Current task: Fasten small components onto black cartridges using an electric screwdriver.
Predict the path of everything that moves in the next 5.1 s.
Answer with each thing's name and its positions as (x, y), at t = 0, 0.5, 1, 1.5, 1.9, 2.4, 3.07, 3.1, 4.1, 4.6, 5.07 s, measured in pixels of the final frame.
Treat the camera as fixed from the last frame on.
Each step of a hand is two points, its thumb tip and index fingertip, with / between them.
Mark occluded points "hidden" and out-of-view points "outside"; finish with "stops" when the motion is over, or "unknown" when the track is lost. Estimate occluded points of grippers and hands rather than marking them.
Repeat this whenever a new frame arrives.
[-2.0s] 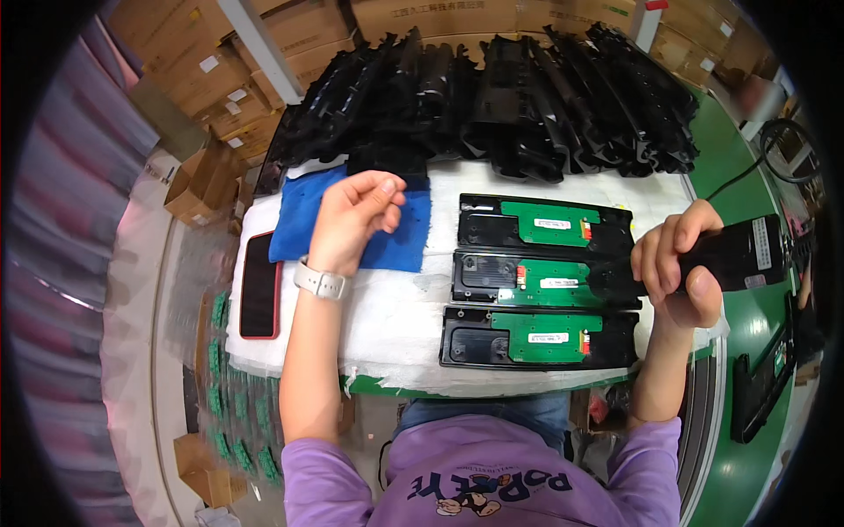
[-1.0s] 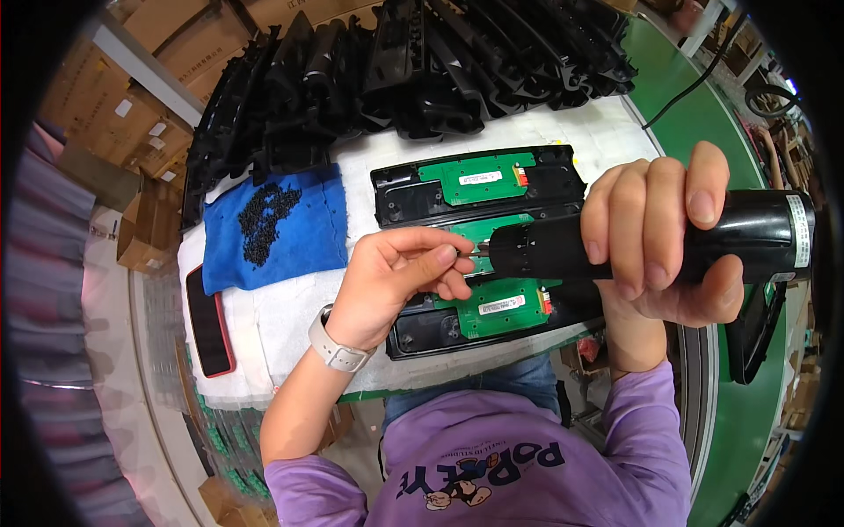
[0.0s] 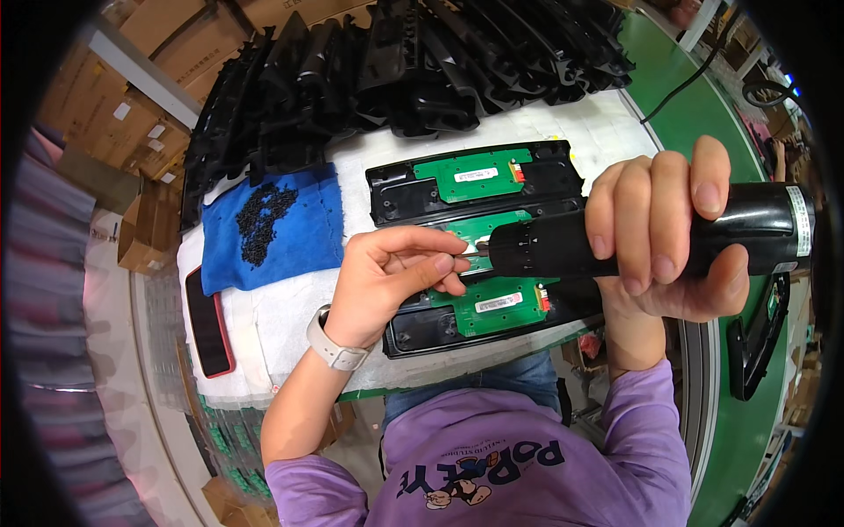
black electric screwdriver: (653, 240) (650, 239) (651, 239) (631, 190) (627, 194) (664, 192) (679, 188) (677, 188) (629, 194) (618, 192) (596, 236)
left hand: (447, 263)/(459, 244) (451, 268)/(458, 251) (453, 273)/(458, 255) (460, 281)/(468, 262) (455, 280)/(461, 260) (430, 244)/(439, 238) (441, 259)/(437, 251) (443, 262)/(439, 253) (449, 268)/(447, 259) (464, 272)/(457, 241) (444, 267)/(435, 263)
right hand: (741, 275)/(707, 194) (735, 273)/(701, 197) (737, 278)/(711, 200) (683, 141)/(653, 112) (676, 142)/(645, 118) (700, 173)/(665, 138) (636, 199)/(632, 174) (627, 203)/(628, 182) (726, 182)/(665, 122) (645, 198)/(585, 145) (520, 284)/(531, 205)

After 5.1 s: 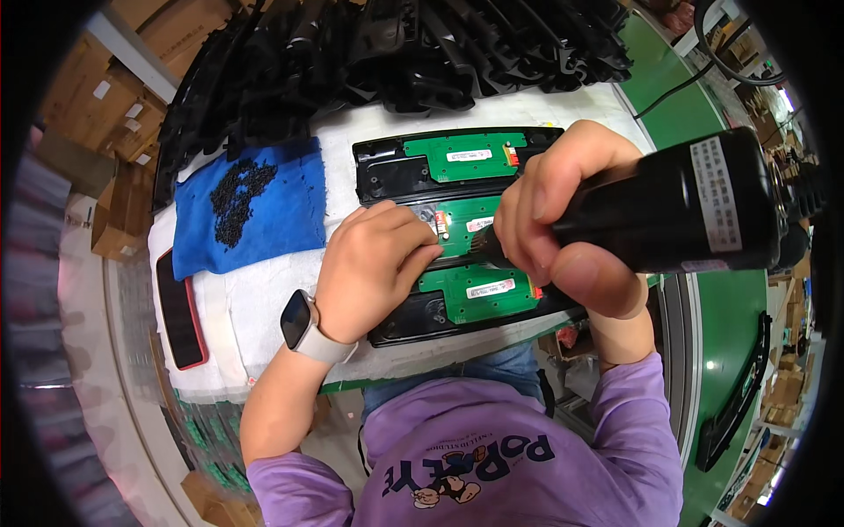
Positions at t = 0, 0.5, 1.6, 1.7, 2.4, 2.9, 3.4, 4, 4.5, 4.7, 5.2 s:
black electric screwdriver: (626, 217) (603, 227) (682, 183) (685, 175) (557, 53) (599, 70) (595, 61) (613, 105) (599, 117) (600, 117) (600, 125)
small black screw: hidden hidden hidden hidden hidden (399, 195) (400, 200) (399, 201) (408, 203) (411, 208) (414, 212)
left hand: (434, 249)/(425, 245) (435, 251)/(429, 246) (239, 179)/(235, 181) (260, 170)/(263, 173) (360, 185)/(379, 194) (387, 205)/(398, 195) (393, 210)/(399, 195) (391, 210)/(395, 194) (408, 221)/(410, 201) (403, 218)/(412, 204) (406, 222)/(416, 213)
right hand: (550, 264)/(554, 182) (494, 276)/(528, 221) (712, 198)/(672, 129) (724, 193)/(664, 125) (681, 25)/outside (754, 62)/outside (701, 22)/outside (702, 96)/(596, 15) (683, 61)/(626, 22) (668, 57)/(619, 34) (666, 64)/(617, 39)

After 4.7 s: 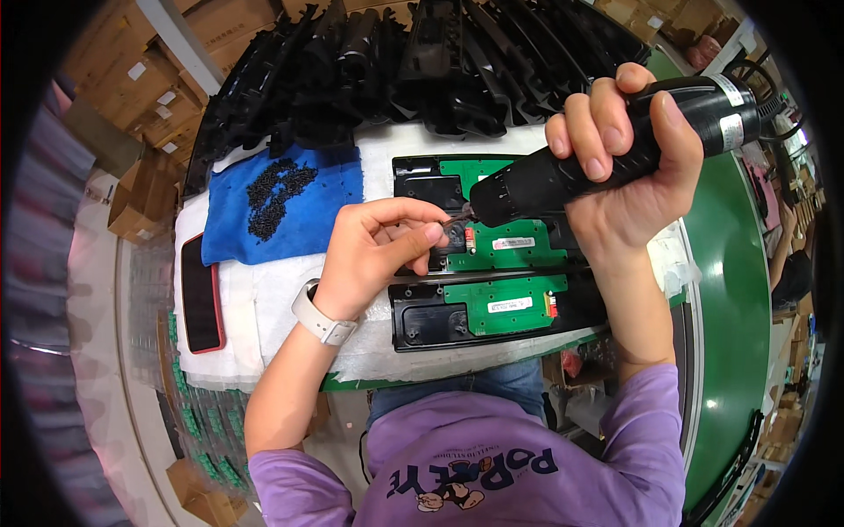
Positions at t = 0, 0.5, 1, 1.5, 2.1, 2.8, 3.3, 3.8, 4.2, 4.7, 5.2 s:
black electric screwdriver: (617, 152) (617, 158) (626, 176) (634, 181) (644, 196) (644, 197) (636, 146) (615, 134) (590, 124) (653, 168) (638, 181)
left hand: (437, 230)/(445, 218) (439, 234)/(447, 226) (445, 231)/(452, 222) (443, 230)/(452, 223) (437, 230)/(451, 234) (434, 233)/(451, 222) (431, 221)/(437, 219) (437, 226)/(439, 219) (443, 233)/(446, 225) (447, 233)/(454, 220) (456, 247)/(462, 223)
right hand: (676, 101)/(636, 81) (674, 107)/(635, 86) (655, 158)/(607, 105) (696, 161)/(643, 105) (727, 197)/(670, 117) (729, 195)/(684, 128) (607, 128)/(583, 109) (573, 121)/(564, 132) (534, 133)/(539, 139) (701, 138)/(657, 101) (701, 143)/(660, 107)

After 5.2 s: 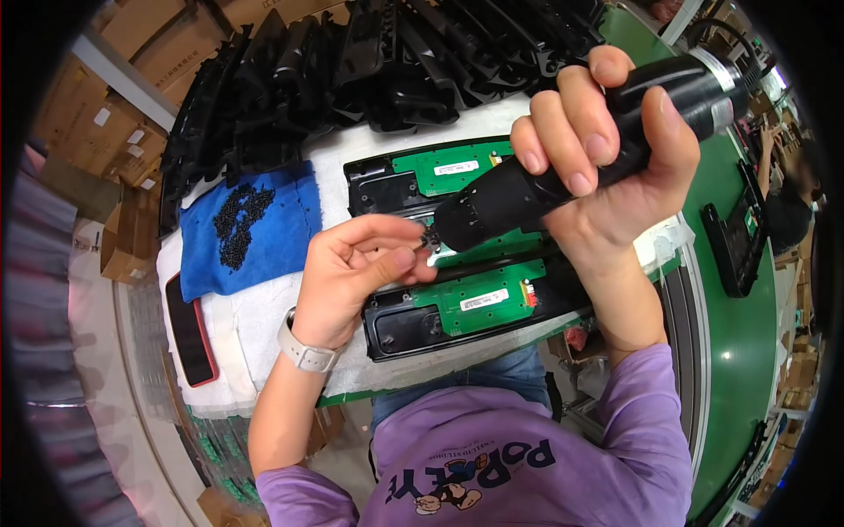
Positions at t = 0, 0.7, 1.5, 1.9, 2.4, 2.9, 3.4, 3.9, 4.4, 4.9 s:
black electric screwdriver: (591, 152) (555, 131) (522, 131) (600, 141) (589, 155) (574, 151) (575, 149) (530, 93) (471, 85) (581, 110)
left hand: (411, 251)/(417, 224) (348, 202)/(372, 207) (395, 225)/(398, 233) (384, 227)/(381, 208) (413, 256)/(414, 237) (412, 257)/(406, 234) (406, 253)/(402, 233) (276, 207)/(252, 194) (251, 212)/(247, 210) (352, 213)/(360, 203)
right hand: (665, 92)/(602, 57) (477, 168)/(477, 139) (435, 216)/(441, 179) (600, 132)/(526, 98) (669, 118)/(588, 77) (638, 87)/(584, 71) (635, 76)/(588, 70) (474, 88)/(456, 86) (396, 135)/(416, 145) (598, 89)/(535, 65)

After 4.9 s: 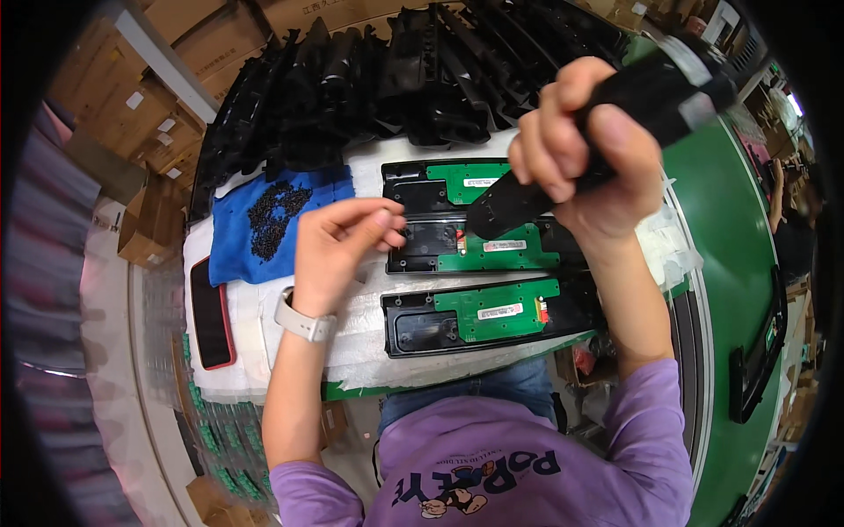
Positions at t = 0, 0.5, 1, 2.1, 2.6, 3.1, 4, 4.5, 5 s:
black electric screwdriver: (600, 136) (605, 168) (601, 164) (596, 171) (597, 170) (556, 136) (468, 171) (599, 145) (585, 159)
small black screw: hidden (443, 241) hidden (456, 250) (457, 252) hidden hidden hidden hidden
left hand: (387, 217)/(394, 208) (435, 253)/(440, 239) (423, 239)/(429, 236) (445, 257)/(450, 242) (450, 264)/(448, 245) (388, 223)/(386, 204) (340, 196)/(336, 201) (425, 238)/(434, 224) (437, 256)/(439, 236)
right hand: (614, 119)/(564, 96) (678, 160)/(616, 112) (675, 133)/(618, 95) (677, 128)/(630, 91) (664, 123)/(613, 94) (565, 87)/(522, 84) (395, 266)/(402, 223) (646, 108)/(569, 81) (664, 115)/(586, 81)

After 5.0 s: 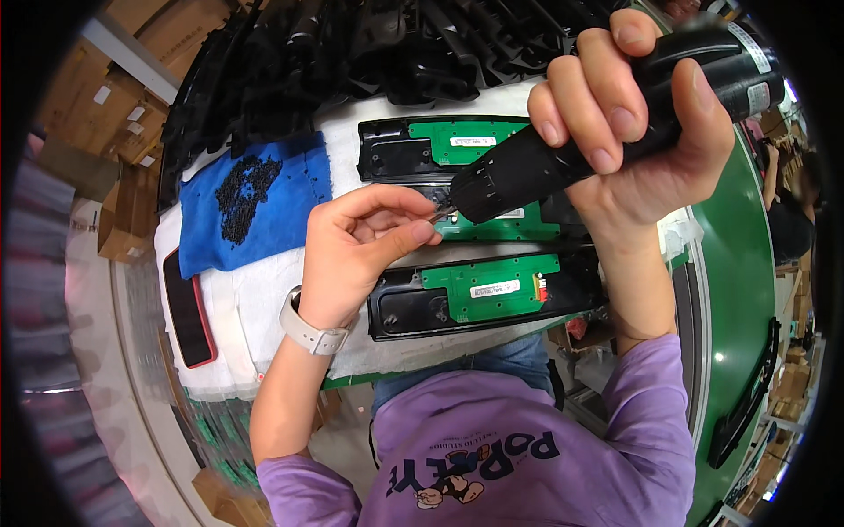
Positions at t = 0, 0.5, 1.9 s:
black electric screwdriver: (617, 121) (619, 135) (594, 136)
left hand: (426, 228)/(427, 205) (462, 259)/(460, 217) (450, 265)/(452, 249)
right hand: (711, 83)/(621, 30) (690, 91)/(612, 62) (507, 239)/(494, 196)

